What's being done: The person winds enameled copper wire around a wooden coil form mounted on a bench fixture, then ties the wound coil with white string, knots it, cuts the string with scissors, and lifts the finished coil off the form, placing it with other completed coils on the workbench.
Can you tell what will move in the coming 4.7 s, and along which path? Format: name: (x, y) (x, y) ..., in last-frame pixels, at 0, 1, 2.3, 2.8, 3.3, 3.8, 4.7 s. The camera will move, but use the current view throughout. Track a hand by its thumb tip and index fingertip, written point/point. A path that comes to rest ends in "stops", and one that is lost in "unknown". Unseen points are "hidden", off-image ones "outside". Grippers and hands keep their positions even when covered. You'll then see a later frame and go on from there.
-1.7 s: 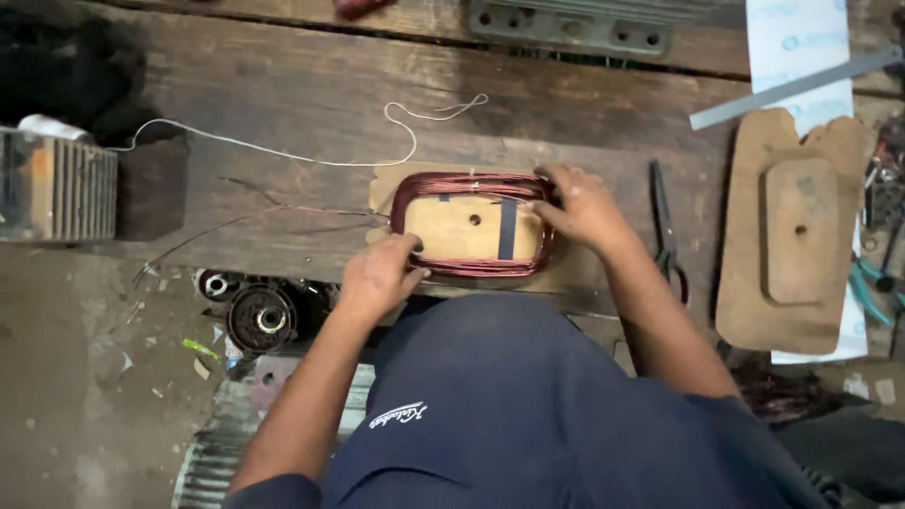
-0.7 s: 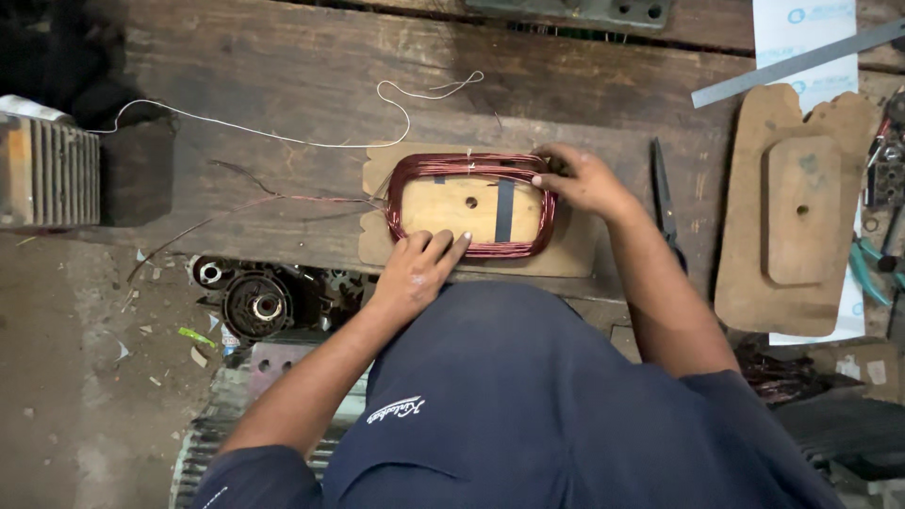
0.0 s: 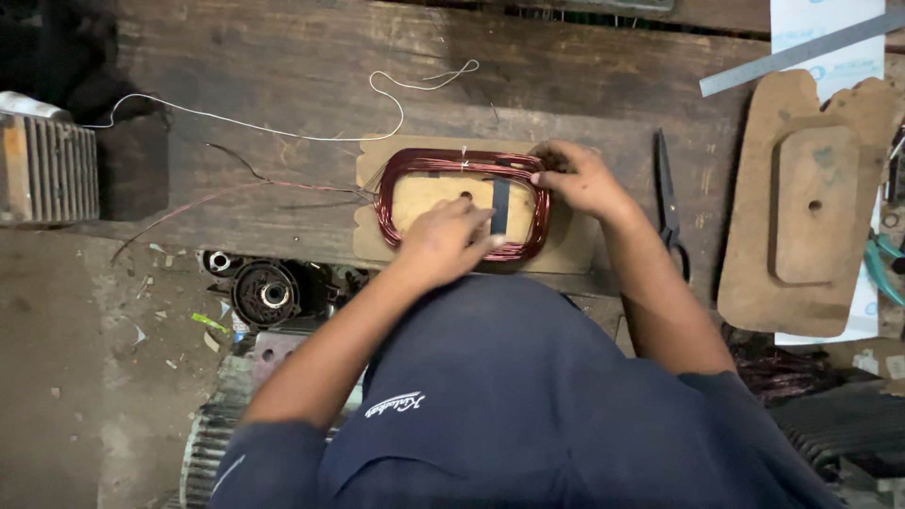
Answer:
wound copper wire coil: (464, 204) (460, 206) (456, 220) (401, 212) (220, 138) outside outside
left hand: (495, 244)/(487, 214) (507, 179)/(504, 182) (390, 248)/(376, 232) (307, 223)/(283, 190) (153, 82)/(154, 29) outside outside
right hand: (536, 180)/(532, 158) (536, 193)/(529, 161) (527, 191)/(516, 151) (482, 171)/(468, 130) (368, 150)/(349, 124) (180, 28)/outside outside

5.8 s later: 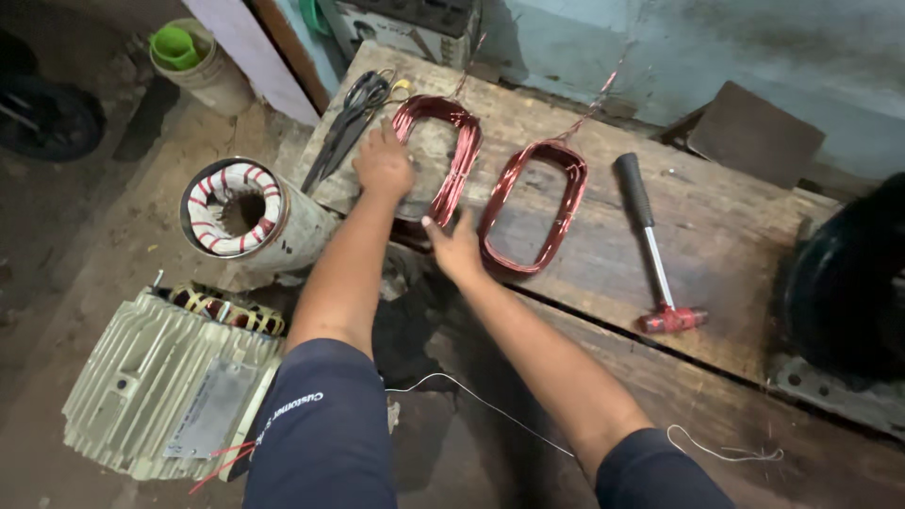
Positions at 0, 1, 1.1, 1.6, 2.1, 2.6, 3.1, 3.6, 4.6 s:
wound copper wire coil: (431, 163) (489, 256) (489, 256) hidden hidden hidden hidden hidden hidden
left hand: (414, 152)/(380, 103) outside/(683, 492) outside/(667, 502) outside outside outside outside outside outside
right hand: (416, 207)/(460, 185) outside/(783, 502) outside outside outside outside outside outside outside

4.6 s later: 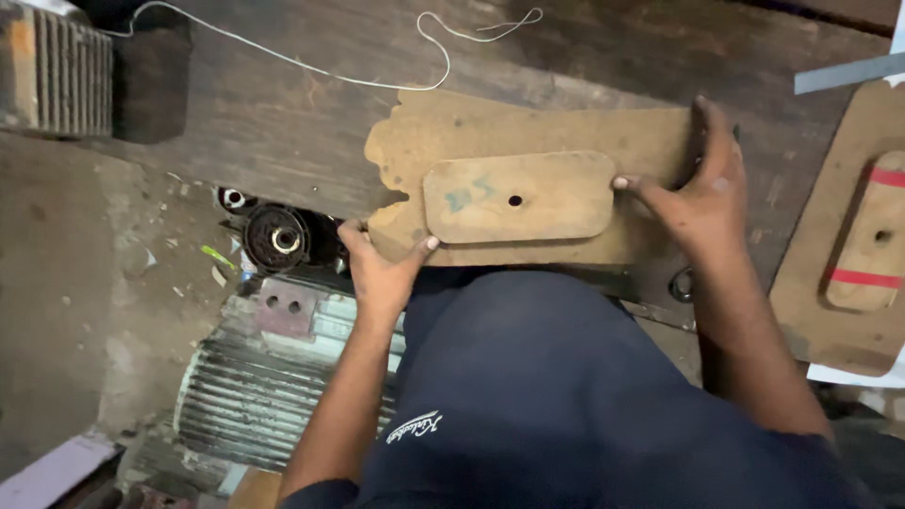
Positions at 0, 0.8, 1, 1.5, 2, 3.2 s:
left hand: (433, 240)/(370, 220) (402, 223)/(379, 196) (394, 223)/(376, 193) (390, 216)/(373, 191) stops
right hand: (620, 182)/(703, 99) (648, 195)/(709, 141) (638, 206)/(692, 155) (627, 205)/(676, 154) (632, 204)/(681, 154) (627, 196)/(672, 147)

